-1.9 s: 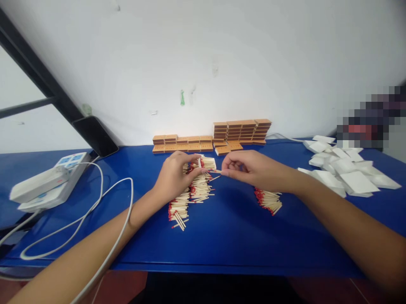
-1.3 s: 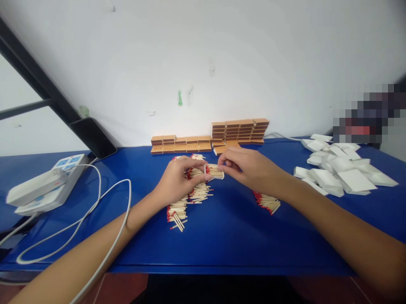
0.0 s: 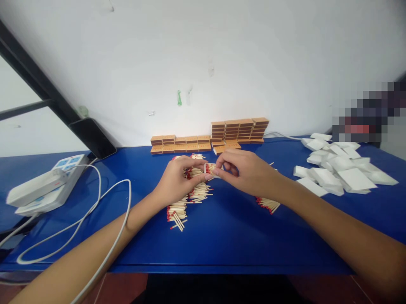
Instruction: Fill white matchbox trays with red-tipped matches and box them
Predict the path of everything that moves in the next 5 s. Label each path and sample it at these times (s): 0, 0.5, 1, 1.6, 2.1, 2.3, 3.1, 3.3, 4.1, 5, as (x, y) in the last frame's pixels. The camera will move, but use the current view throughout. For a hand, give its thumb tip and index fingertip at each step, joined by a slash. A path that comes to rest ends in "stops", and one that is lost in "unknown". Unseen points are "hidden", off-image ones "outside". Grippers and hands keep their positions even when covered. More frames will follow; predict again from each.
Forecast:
white matchbox tray: (212, 171) (215, 173) (216, 173) (215, 173) (207, 161) (208, 163) (209, 163) (209, 164) (209, 165) (211, 169)
small bunch of red-tipped matches: hidden hidden hidden hidden (197, 201) (196, 203) (195, 205) (194, 205) (199, 203) (212, 164)
left hand: (213, 178)/(210, 166) (214, 179)/(212, 167) (214, 178)/(213, 166) (213, 178)/(212, 167) (205, 165)/(202, 157) (206, 168)/(203, 157) (206, 168)/(202, 158) (206, 169)/(203, 158) (208, 170)/(203, 158) (210, 174)/(205, 162)
right hand: (215, 170)/(220, 172) (216, 168)/(219, 169) (213, 168)/(221, 171) (214, 168)/(222, 172) (206, 201)/(210, 203) (207, 203)/(212, 205) (202, 203)/(208, 207) (202, 205)/(203, 206) (205, 200)/(209, 203) (221, 163)/(224, 167)

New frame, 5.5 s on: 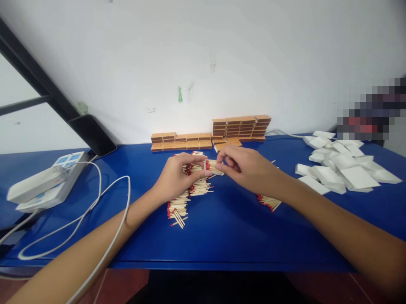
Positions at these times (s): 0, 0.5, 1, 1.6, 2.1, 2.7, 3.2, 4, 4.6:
white matchbox tray: (214, 167) (208, 159) (208, 161) (209, 161) (209, 162) (208, 162) (212, 165) stops
small bunch of red-tipped matches: hidden (197, 195) (196, 196) (198, 197) (196, 199) (200, 195) (213, 161) hidden hidden
left hand: (213, 174)/(209, 162) (205, 163)/(202, 154) (205, 165)/(203, 155) (205, 166)/(202, 155) (206, 166)/(203, 155) (206, 167)/(202, 156) (210, 171)/(206, 159) (212, 171)/(208, 158) (212, 168)/(207, 156)
right hand: (219, 164)/(222, 164) (205, 196)/(207, 199) (203, 197)/(205, 200) (206, 195)/(209, 198) (203, 198)/(204, 197) (207, 191)/(211, 194) (220, 161)/(223, 163) (217, 157)/(220, 163) (217, 154)/(218, 159)

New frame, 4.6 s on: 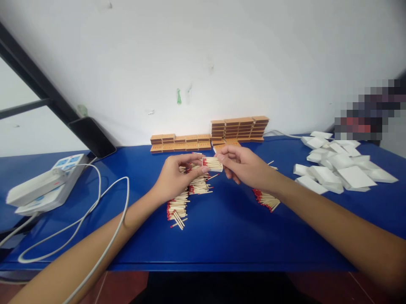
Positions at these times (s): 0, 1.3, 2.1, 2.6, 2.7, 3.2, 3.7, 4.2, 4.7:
white matchbox tray: (213, 164) (206, 157) (205, 156) (202, 151) (201, 151) (200, 150) hidden hidden hidden
orange matchbox sleeve: (232, 144) (232, 144) (240, 141) (218, 144) (219, 144) (215, 145) (204, 164) (188, 141) (179, 133)
left hand: (211, 169)/(206, 157) (204, 162)/(201, 154) (204, 162)/(198, 153) (201, 158)/(194, 148) (200, 158)/(194, 149) (200, 157)/(194, 148) (210, 179)/(204, 156) (185, 147)/(183, 138) (178, 137)/(182, 132)
right hand: (215, 155)/(217, 160) (241, 141)/(244, 147) (240, 136)/(242, 137) (223, 145)/(227, 149) (222, 145)/(228, 149) (218, 147)/(226, 150) (209, 159)/(199, 150) (220, 147)/(215, 142) (223, 144)/(219, 144)

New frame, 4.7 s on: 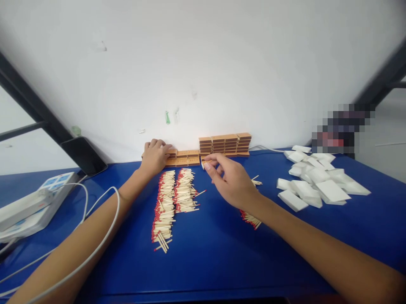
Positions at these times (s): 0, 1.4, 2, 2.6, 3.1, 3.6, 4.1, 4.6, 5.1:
white matchbox tray: (284, 184) hidden (197, 190) (180, 171) (181, 175) (182, 177) stops
small bunch of red-tipped matches: hidden hidden hidden (188, 215) (199, 197) (201, 194) (203, 193) (208, 197) (202, 203)
left hand: (169, 154)/(173, 149) (175, 180)/(178, 175) (196, 202)/(198, 183) (176, 180)/(175, 169) (178, 183)/(177, 173) (180, 185)/(179, 174) stops

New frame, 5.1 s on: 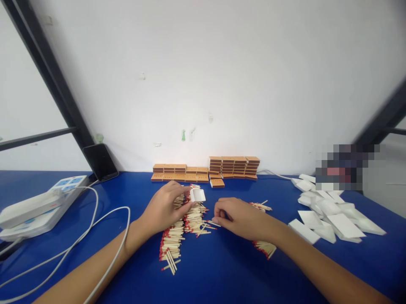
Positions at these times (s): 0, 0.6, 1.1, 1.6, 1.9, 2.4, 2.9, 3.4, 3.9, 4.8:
white matchbox tray: (198, 195) (197, 196) (198, 197) (198, 197) (198, 197) (199, 197) (206, 204) (209, 201) (203, 189) (204, 192)
small bunch of red-tipped matches: (213, 222) (210, 225) (214, 234) (216, 237) (214, 228) (212, 223) (213, 202) (209, 204) hidden hidden
left hand: (193, 202)/(194, 189) (194, 203)/(194, 190) (194, 204)/(195, 191) (195, 204)/(195, 192) (194, 204)/(195, 191) (196, 205)/(196, 192) (203, 212)/(203, 197) (206, 211)/(206, 194) (197, 197)/(197, 187) (199, 200)/(199, 188)
right hand: (214, 219)/(219, 222) (216, 229)/(223, 233) (221, 233)/(217, 236) (220, 233)/(220, 236) (222, 227)/(225, 229) (218, 221)/(222, 225) (219, 201)/(221, 206) (214, 200)/(215, 202) (211, 237)/(214, 240) (208, 239)/(213, 241)

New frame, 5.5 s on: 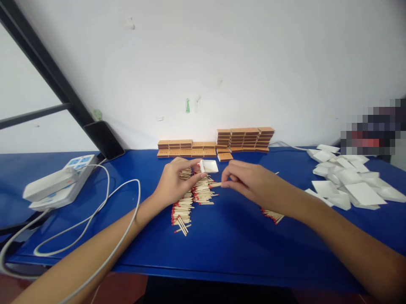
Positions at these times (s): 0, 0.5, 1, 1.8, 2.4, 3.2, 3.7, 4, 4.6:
white matchbox tray: (209, 166) (216, 172) (217, 174) (217, 176) (217, 176) (208, 164) (206, 165) stops
small bunch of red-tipped matches: (215, 185) (217, 172) (217, 176) hidden hidden hidden hidden hidden hidden
small bunch of red-tipped matches: hidden hidden hidden hidden hidden (203, 205) (209, 206) (210, 211) (208, 210)
left hand: (206, 175)/(206, 162) (212, 182)/(212, 166) (212, 182)/(212, 165) (211, 184)/(213, 165) (213, 185)/(214, 166) (204, 172)/(204, 160) stops
right hand: (223, 181)/(226, 186) (225, 171)/(226, 173) (224, 172)/(227, 175) (223, 172)/(225, 174) (222, 168)/(221, 172) (211, 203)/(213, 208) (216, 204)/(211, 209) (220, 210)/(223, 217) (213, 206)/(217, 210)

